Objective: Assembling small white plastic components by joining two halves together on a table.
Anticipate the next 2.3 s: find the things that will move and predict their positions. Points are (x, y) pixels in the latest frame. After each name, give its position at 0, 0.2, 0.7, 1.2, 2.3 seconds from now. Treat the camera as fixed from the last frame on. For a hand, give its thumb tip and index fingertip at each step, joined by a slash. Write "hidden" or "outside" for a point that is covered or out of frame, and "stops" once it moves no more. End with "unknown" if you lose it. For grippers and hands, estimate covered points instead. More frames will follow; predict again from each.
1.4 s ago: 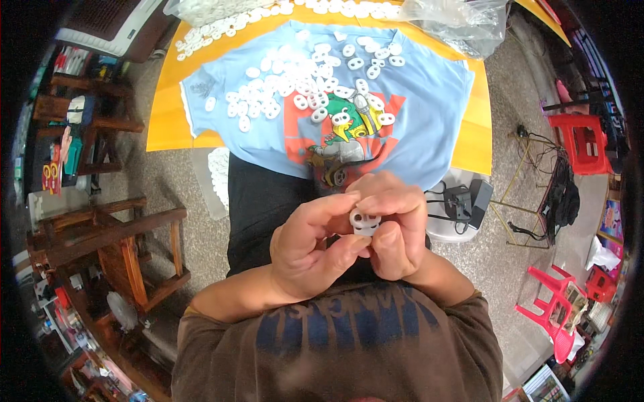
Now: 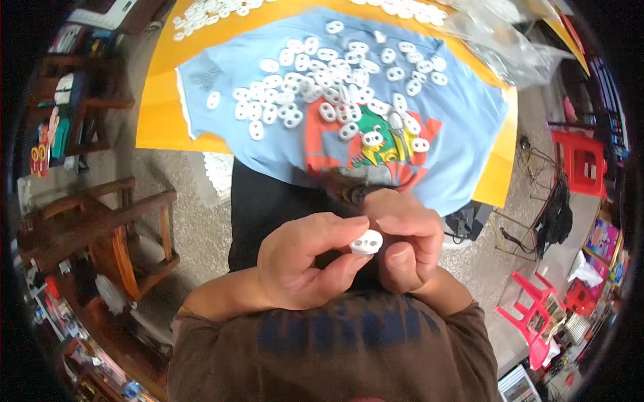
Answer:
white oval two-hole plastic component: (366, 243) (292, 234) hidden hidden hidden
left hand: (356, 258)/(359, 223) (288, 239)/(278, 214) (204, 180)/(196, 174) (113, 162)/(105, 147) (367, 64)/(379, 47)
right hand: (395, 255)/(387, 221) (428, 226)/(430, 201) (473, 148)/(476, 139) (448, 150)/(457, 137) (453, 151)/(460, 142)

